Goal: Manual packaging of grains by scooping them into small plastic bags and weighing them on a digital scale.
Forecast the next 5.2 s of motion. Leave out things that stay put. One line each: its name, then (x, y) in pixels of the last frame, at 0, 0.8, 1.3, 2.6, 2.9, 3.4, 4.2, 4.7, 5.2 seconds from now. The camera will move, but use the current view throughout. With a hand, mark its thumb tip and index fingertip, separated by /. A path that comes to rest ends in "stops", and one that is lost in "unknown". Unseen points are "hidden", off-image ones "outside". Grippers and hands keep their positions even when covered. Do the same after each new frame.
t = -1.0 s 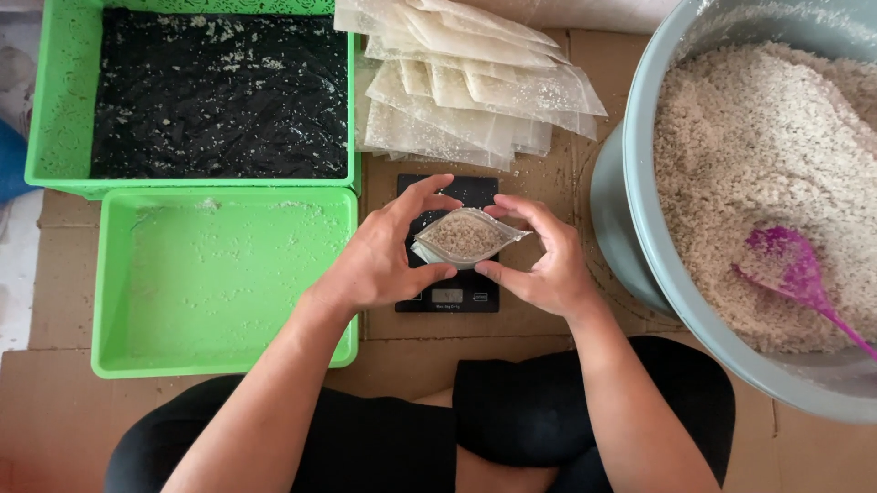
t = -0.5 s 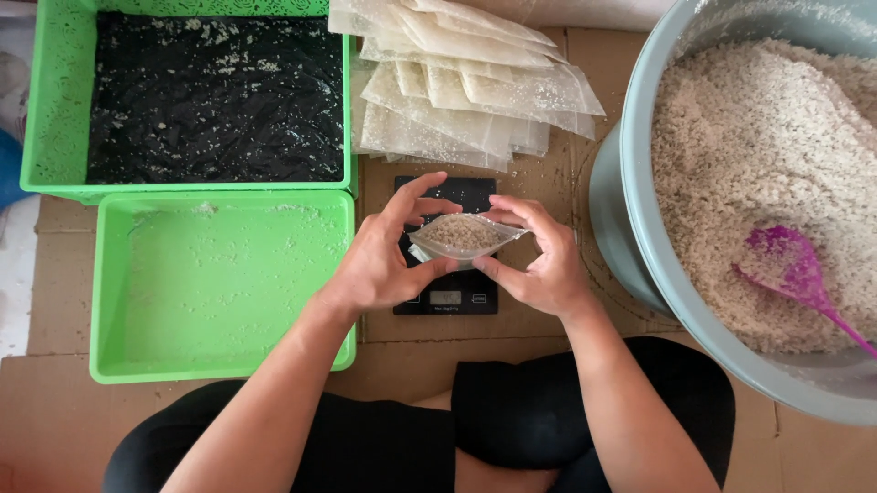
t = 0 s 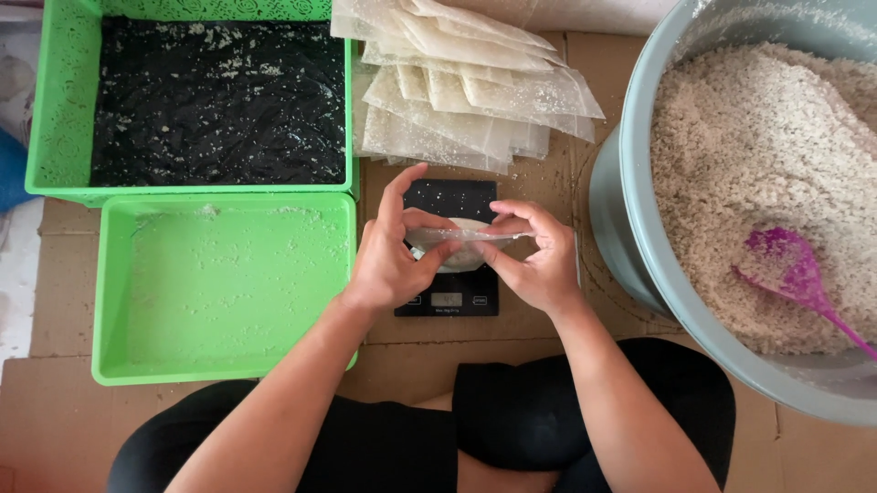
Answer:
left hand: (453, 244)/(422, 164) (419, 248)/(421, 187) (422, 254)/(417, 186) (447, 247)/(453, 219) (450, 247)/(452, 223) (452, 251)/(458, 221) (451, 250)/(454, 225) (452, 248)/(458, 220) (454, 248)/(458, 216)
right hand: (473, 245)/(491, 206) (480, 243)/(492, 205) (483, 242)/(500, 195) (472, 251)/(493, 206) (470, 251)/(490, 208) (461, 253)/(480, 215) (510, 248)/(518, 213) (493, 248)/(524, 215) (484, 246)/(517, 224)

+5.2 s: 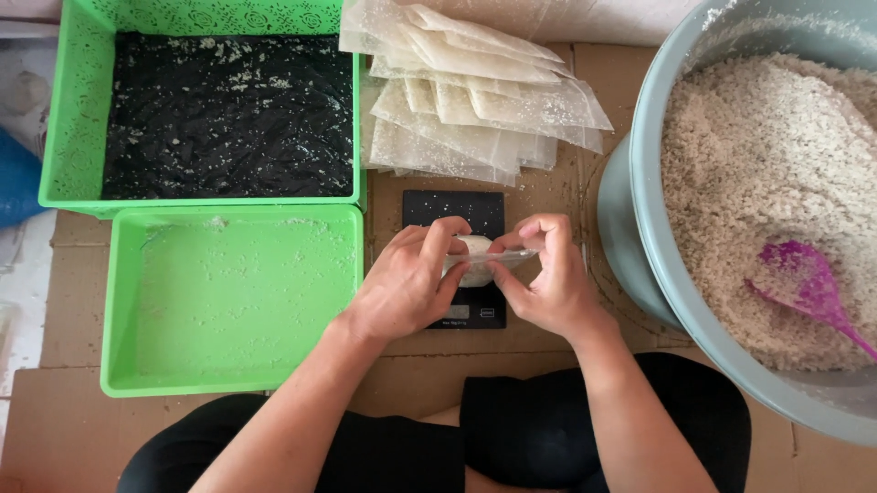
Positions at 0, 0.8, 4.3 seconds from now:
small clear zip bag of grains: (474, 260) (478, 263) outside
left hand: (460, 263)/(464, 232) (466, 269)/(469, 247) (159, 23)/(78, 13)

